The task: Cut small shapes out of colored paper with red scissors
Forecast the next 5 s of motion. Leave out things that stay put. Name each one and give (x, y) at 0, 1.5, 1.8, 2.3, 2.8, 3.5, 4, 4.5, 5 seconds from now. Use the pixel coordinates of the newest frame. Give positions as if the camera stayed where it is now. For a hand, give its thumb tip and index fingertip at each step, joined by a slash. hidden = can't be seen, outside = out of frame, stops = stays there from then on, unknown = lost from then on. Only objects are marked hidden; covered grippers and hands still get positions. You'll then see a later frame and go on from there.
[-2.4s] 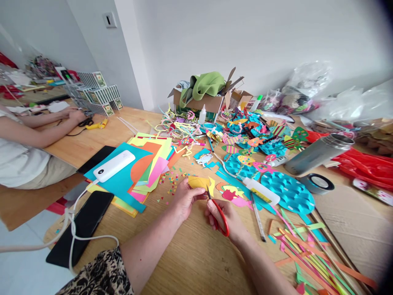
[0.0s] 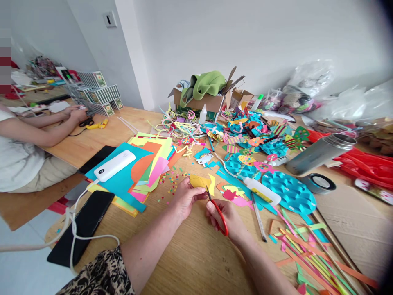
small yellow paper piece: (200, 182) (200, 183) (200, 183) (201, 183) (200, 183) (204, 191) (203, 197) stops
left hand: (208, 190)/(201, 181) (209, 191)/(201, 181) (209, 190)/(202, 181) (209, 191)/(204, 183) (207, 185)/(202, 180) (205, 188)/(201, 182) (211, 191)/(205, 194) stops
right hand: (202, 203)/(210, 218) (204, 202)/(210, 217) (205, 202)/(211, 218) (208, 200)/(209, 217) (206, 201)/(210, 217) (213, 196)/(209, 214) (210, 199)/(209, 217) stops

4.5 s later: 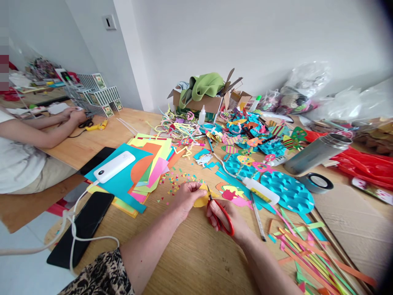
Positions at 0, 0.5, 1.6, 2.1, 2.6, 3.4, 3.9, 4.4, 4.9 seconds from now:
small yellow paper piece: (202, 197) (202, 198) (202, 198) (202, 198) (202, 197) (202, 197) (202, 197) (202, 196) (203, 189)
left hand: (210, 191)/(204, 196) (211, 191)/(202, 196) (210, 190)/(202, 195) (210, 190)/(203, 195) (209, 189)/(202, 194) (208, 188)/(202, 193) (210, 190)/(202, 195) (210, 190)/(203, 194) (208, 191)/(204, 187)

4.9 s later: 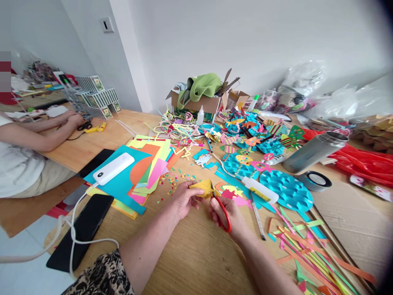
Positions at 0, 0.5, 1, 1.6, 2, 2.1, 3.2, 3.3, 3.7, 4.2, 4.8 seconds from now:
red-handled scissors: (220, 207) (221, 211) (219, 220) (217, 212) stops
small yellow paper piece: (202, 189) (197, 179) (194, 176) (198, 178) (198, 180) (198, 180) (199, 180) (199, 180) stops
left hand: (207, 191)/(203, 188) (200, 184)/(196, 183) (197, 180)/(191, 178) (201, 182)/(195, 180) (201, 184)/(195, 182) (201, 184)/(195, 182) (206, 187)/(200, 183) (207, 187)/(200, 182) (207, 190)/(201, 181) stops
right hand: (207, 198)/(211, 214) (210, 202)/(215, 217) (214, 216)/(210, 229) (209, 201)/(208, 222) (206, 201)/(210, 220) (206, 201)/(210, 219) (201, 204)/(210, 219) (203, 203)/(209, 219) (205, 201)/(208, 219) stops

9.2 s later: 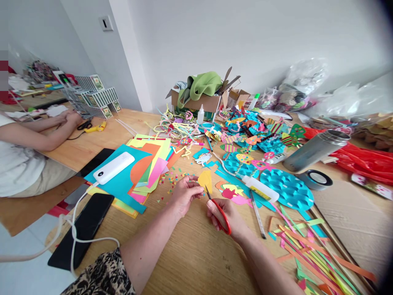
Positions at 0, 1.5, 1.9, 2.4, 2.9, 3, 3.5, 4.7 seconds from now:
right hand: (203, 201)/(212, 218) (203, 202)/(212, 218) (202, 203)/(212, 218) (202, 203)/(211, 218) (201, 204)/(213, 218) (201, 204)/(212, 219) (200, 209)/(213, 220) (210, 198)/(210, 217)

